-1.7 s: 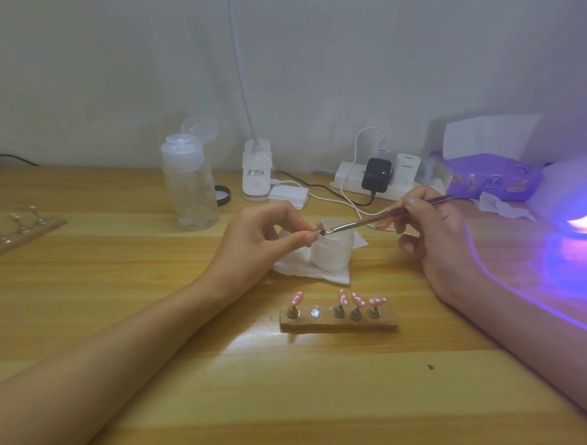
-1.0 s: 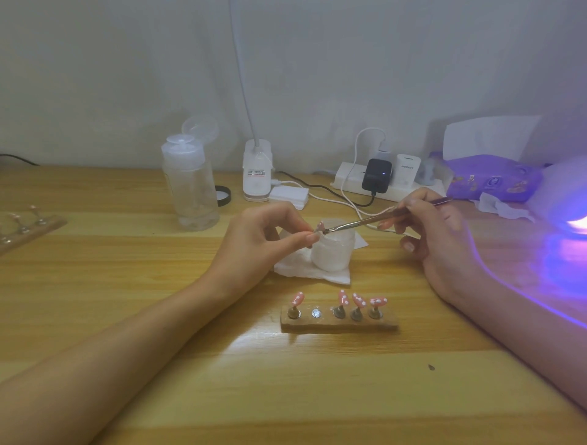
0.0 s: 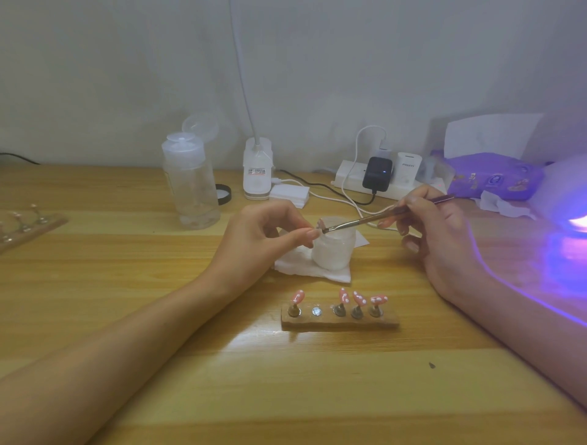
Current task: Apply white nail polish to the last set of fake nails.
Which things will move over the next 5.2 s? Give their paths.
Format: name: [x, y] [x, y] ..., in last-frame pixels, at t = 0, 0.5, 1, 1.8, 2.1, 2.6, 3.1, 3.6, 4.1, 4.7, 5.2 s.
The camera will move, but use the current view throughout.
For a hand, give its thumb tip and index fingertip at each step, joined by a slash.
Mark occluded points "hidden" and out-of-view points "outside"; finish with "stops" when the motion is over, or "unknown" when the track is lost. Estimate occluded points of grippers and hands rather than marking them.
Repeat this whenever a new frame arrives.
thin brown nail brush: [388, 214] [389, 207] [390, 210] [386, 211] [387, 210] [394, 208] [401, 210] [423, 197] [440, 201] [422, 211] [421, 211]
pink dotted fake nail on metal peg: [320, 226] [320, 227] [320, 227] [318, 228] [318, 228] [320, 227] [319, 227] [320, 228] [301, 196] [330, 269] [319, 302]
left hand: [316, 234]/[309, 238] [316, 233]/[309, 237] [316, 236]/[309, 237] [313, 236]/[307, 235] [312, 234]/[307, 236] [315, 232]/[309, 237] [314, 233]/[308, 237] [314, 233]/[308, 236] [299, 198]/[298, 197] [336, 278]/[332, 271] [329, 309]/[328, 307]
right hand: [405, 196]/[408, 207] [410, 190]/[412, 202] [408, 193]/[411, 205] [405, 193]/[405, 206] [406, 193]/[407, 205] [413, 192]/[416, 204] [422, 192]/[424, 204] [440, 183]/[437, 187] [457, 190]/[457, 185] [434, 195]/[432, 198] [434, 195]/[433, 199]

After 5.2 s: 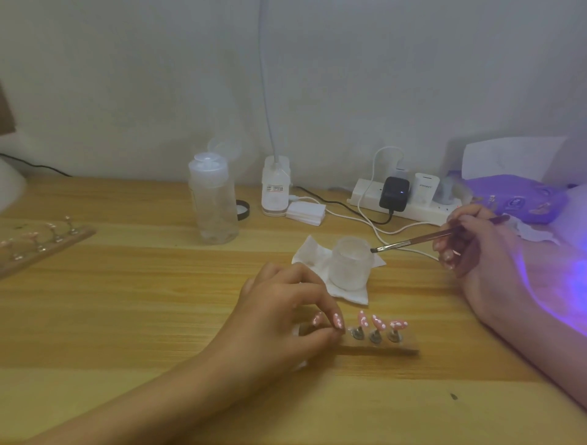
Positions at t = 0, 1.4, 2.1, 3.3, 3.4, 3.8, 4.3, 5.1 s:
thin brown nail brush: [440, 234] [441, 231] [436, 233] [409, 231] [409, 232] [411, 232] [405, 236] [404, 236]
pink dotted fake nail on metal peg: [338, 325] [319, 330] stops
pink dotted fake nail on metal peg: [360, 326] [360, 326] [356, 337] [338, 236] [338, 239] [338, 243] [341, 247] [342, 250]
wooden nail display stand: [360, 341] [345, 342] stops
left hand: [348, 332]/[347, 331] [353, 352]/[343, 314] [355, 340]/[348, 333] [336, 243]/[330, 242] [332, 246]/[329, 245] [333, 248]/[330, 246] [333, 253]/[328, 253] [334, 254]/[330, 254]
right hand: [454, 218]/[454, 224] [460, 215]/[457, 219] [456, 211]/[454, 224] [426, 211]/[427, 224] [427, 212]/[427, 224] [436, 214]/[427, 226] [426, 216]/[425, 231] [426, 213]/[426, 230]

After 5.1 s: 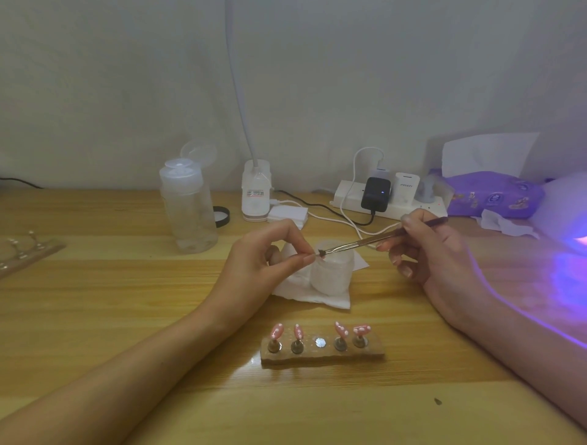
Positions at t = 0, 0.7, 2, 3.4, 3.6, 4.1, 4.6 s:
thin brown nail brush: [383, 237] [391, 232] [389, 236] [391, 233] [390, 237] [377, 231] [397, 234]
right hand: [404, 213]/[405, 230] [410, 211]/[412, 229] [409, 215]/[411, 231] [412, 211]/[416, 228] [407, 215]/[412, 233] [376, 213]/[382, 230] [417, 212]/[407, 228]

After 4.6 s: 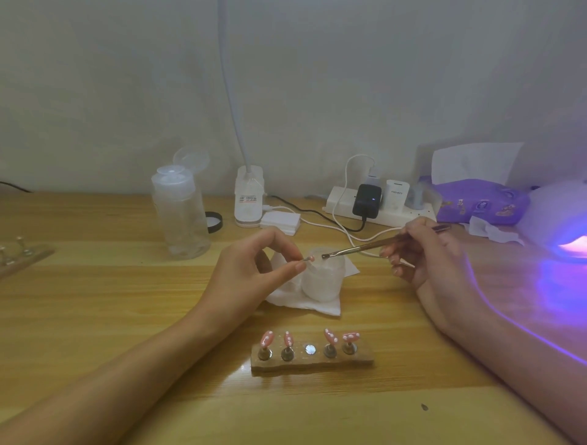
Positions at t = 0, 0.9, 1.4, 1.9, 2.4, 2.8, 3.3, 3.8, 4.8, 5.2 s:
left hand: [304, 264]/[299, 260] [302, 263]/[298, 264] [303, 265]/[297, 265] [303, 265]/[298, 266] [304, 265]/[298, 267] [303, 266]/[296, 271] [305, 265]/[297, 271] [304, 265]/[295, 272] [303, 262]/[298, 266] [303, 262]/[298, 267]
right hand: [405, 219]/[396, 236] [396, 221]/[394, 237] [396, 219]/[394, 235] [397, 221]/[397, 236] [399, 221]/[401, 237] [395, 221]/[397, 238] [401, 219]/[405, 238] [397, 223]/[399, 241] [409, 216]/[409, 237] [408, 218]/[401, 236]

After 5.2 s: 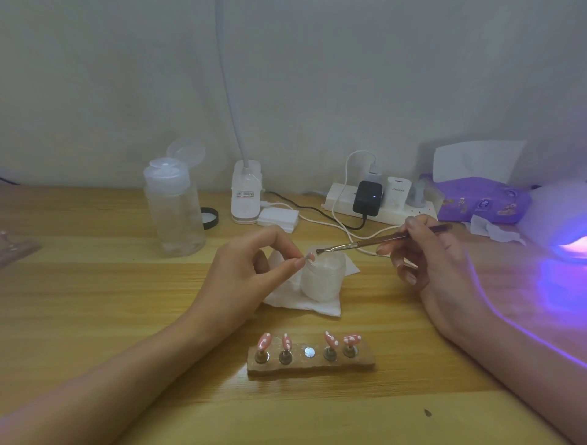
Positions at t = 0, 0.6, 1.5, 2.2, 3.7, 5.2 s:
right hand: [412, 216]/[404, 235] [402, 220]/[396, 235] [403, 216]/[403, 234] [398, 221]/[398, 237] [406, 216]/[408, 236] [403, 221]/[403, 239]

